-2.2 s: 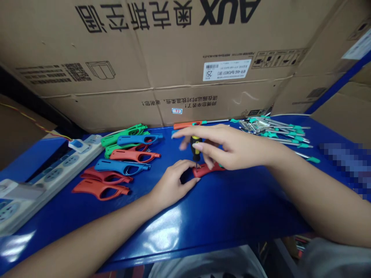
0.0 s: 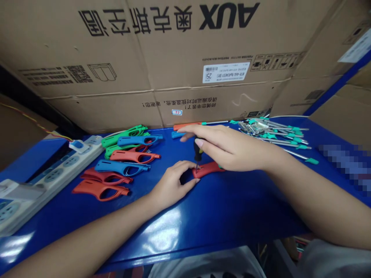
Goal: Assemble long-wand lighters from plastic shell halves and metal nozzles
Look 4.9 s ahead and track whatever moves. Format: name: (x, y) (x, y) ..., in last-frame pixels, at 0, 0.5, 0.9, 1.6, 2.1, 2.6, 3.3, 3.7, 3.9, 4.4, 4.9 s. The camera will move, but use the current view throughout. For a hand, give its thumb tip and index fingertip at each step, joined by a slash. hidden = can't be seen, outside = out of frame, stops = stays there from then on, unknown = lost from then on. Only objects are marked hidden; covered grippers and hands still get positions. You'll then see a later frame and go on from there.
black and yellow screwdriver: (198, 152) (201, 148) (200, 146) (197, 149) (212, 144) (255, 126) (243, 133) (245, 134) (246, 133) (242, 135) (250, 142)
red long-wand lighter: (213, 168) (213, 168) (213, 168) (207, 170) (212, 169) (206, 163) (193, 124) stops
blue shell half, cover: (140, 141) (140, 141) (140, 141) (140, 141) (140, 141) (140, 141) (140, 141) (140, 141) (140, 141) (150, 137) (156, 134)
left hand: (197, 178)/(199, 169) (197, 179)/(199, 170) (197, 178)/(199, 170) (197, 179)/(200, 170) (191, 182)/(199, 167) (182, 163)/(193, 161) (180, 127)/(186, 123) (181, 125)/(185, 124) (178, 121)/(180, 116) (153, 145)/(152, 136) (158, 142)/(159, 134)
right hand: (192, 144)/(182, 140) (187, 153)/(189, 144) (186, 150)/(190, 145) (191, 145)/(183, 140) (203, 128)/(207, 133) (248, 127)/(249, 126) (240, 140)/(239, 135) (242, 139)/(241, 136) (245, 137)/(245, 135) (235, 134)/(235, 135) (229, 137)/(228, 137)

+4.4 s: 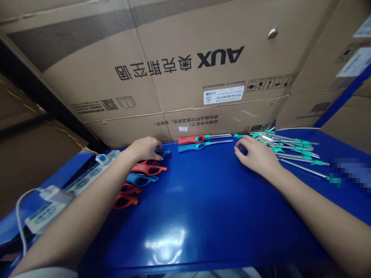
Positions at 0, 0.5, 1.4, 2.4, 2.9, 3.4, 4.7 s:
black and yellow screwdriver: (243, 149) (252, 156) stops
blue shell half, cover: (158, 152) (163, 149) (200, 174) (196, 166) stops
blue shell half, base: hidden hidden (200, 177) (210, 190) (210, 187) (205, 183) (195, 178)
left hand: (162, 158)/(161, 150) (166, 156)/(167, 148) (191, 181)/(194, 169) (194, 181)/(195, 172) (201, 194)/(201, 185) (196, 189)/(197, 182) (188, 171)/(189, 162)
right hand: (237, 148)/(237, 149) (231, 151)/(231, 151) (218, 179)/(219, 175) (233, 158)/(229, 157) (287, 153)/(282, 154) unknown

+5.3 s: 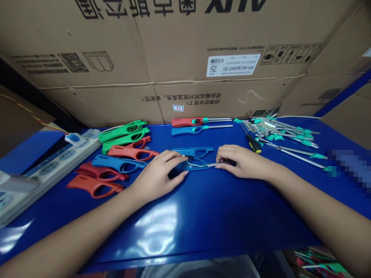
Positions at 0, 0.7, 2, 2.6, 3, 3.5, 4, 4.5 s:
blue shell half, base: (191, 165) (190, 166) (192, 170) (193, 169) (195, 169) (194, 169) (192, 171) (196, 178)
metal nozzle wand with teal tip: (215, 164) (211, 165) (218, 167) (217, 169) (217, 169) (216, 169) (219, 169) (225, 175)
left hand: (186, 172)/(190, 160) (186, 172)/(192, 158) (189, 177)/(195, 165) (189, 177)/(195, 167) (183, 181)/(195, 172) (181, 182)/(194, 171) (185, 179)/(193, 168) (194, 185)/(200, 171)
right hand: (217, 167)/(220, 166) (212, 165)/(214, 166) (206, 171)/(209, 170) (208, 174)/(208, 174) (208, 174)/(208, 174) (208, 175)/(208, 174) (205, 175)/(209, 177) (205, 173)/(203, 173)

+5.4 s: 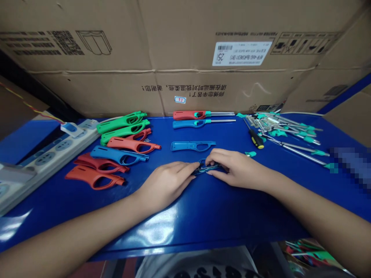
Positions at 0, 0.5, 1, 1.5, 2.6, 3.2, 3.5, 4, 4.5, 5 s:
metal nozzle wand with teal tip: (220, 165) (218, 165) (219, 163) (216, 164) (214, 162) (215, 162) (216, 162) (217, 163) (223, 165) (236, 162)
left hand: (195, 178)/(200, 166) (194, 175)/(199, 166) (188, 175)/(201, 171) (184, 177)/(197, 177) (186, 178)/(200, 172) (187, 178)/(200, 171) (186, 178)/(200, 172) (187, 178)/(200, 171) (183, 178)/(200, 171) (184, 176)/(201, 170)
right hand: (211, 173)/(206, 168) (209, 172)/(210, 169) (213, 184)/(216, 175) (211, 173)/(205, 169) (209, 166)/(210, 169) (212, 166)/(209, 169) (212, 165)/(208, 169) (213, 171)/(209, 171) (215, 174)/(210, 174) (230, 139)/(226, 136)

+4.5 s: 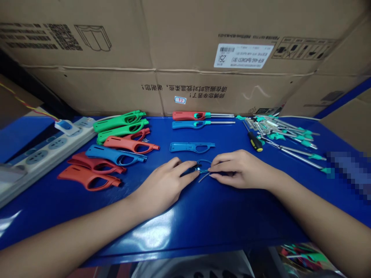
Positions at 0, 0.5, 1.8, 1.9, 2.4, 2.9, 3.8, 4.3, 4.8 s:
metal nozzle wand with teal tip: (224, 168) (238, 165) (238, 165) (238, 165) (238, 165) (238, 165) (223, 170) (226, 169) (228, 168)
teal plastic trigger: hidden hidden (249, 136) (234, 145) (228, 151) (227, 147) (209, 164) (204, 167) (202, 169)
left hand: (182, 179)/(199, 173) (183, 178)/(200, 172) (194, 176)/(202, 164) (194, 176)/(202, 165) (193, 175)/(203, 169) (192, 175)/(203, 169) (194, 176)/(200, 172) (195, 176)/(197, 176) (196, 179)/(196, 180)
right hand: (215, 176)/(209, 176) (230, 141)/(226, 138) (251, 129)/(245, 133) (233, 140)/(232, 145) (227, 156)/(225, 151) (226, 148)/(227, 148) (218, 165)/(216, 168) (214, 170)/(211, 172) (213, 171)/(210, 172)

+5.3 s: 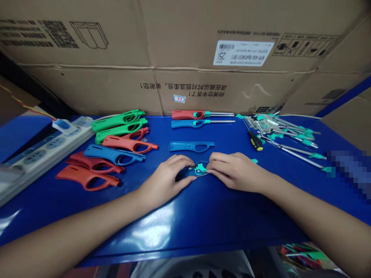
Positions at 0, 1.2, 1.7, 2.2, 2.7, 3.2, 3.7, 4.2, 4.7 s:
small translucent igniter part: hidden hidden hidden hidden hidden (268, 125) (208, 140) (197, 170) (189, 164)
left hand: (196, 177)/(198, 169) (194, 177)/(196, 168) (195, 180)/(202, 166) (190, 181)/(199, 162) (181, 180)/(195, 167) (180, 178)/(194, 166) (195, 177)/(194, 145) (194, 174)/(203, 164) (192, 169)/(193, 163)
right hand: (210, 171)/(209, 172) (212, 171)/(207, 174) (212, 170)/(204, 166) (249, 127)/(245, 118) (261, 128)/(265, 127) (260, 128)/(264, 129) (214, 149)/(217, 147) (200, 180)/(199, 174) (204, 179)/(201, 179)

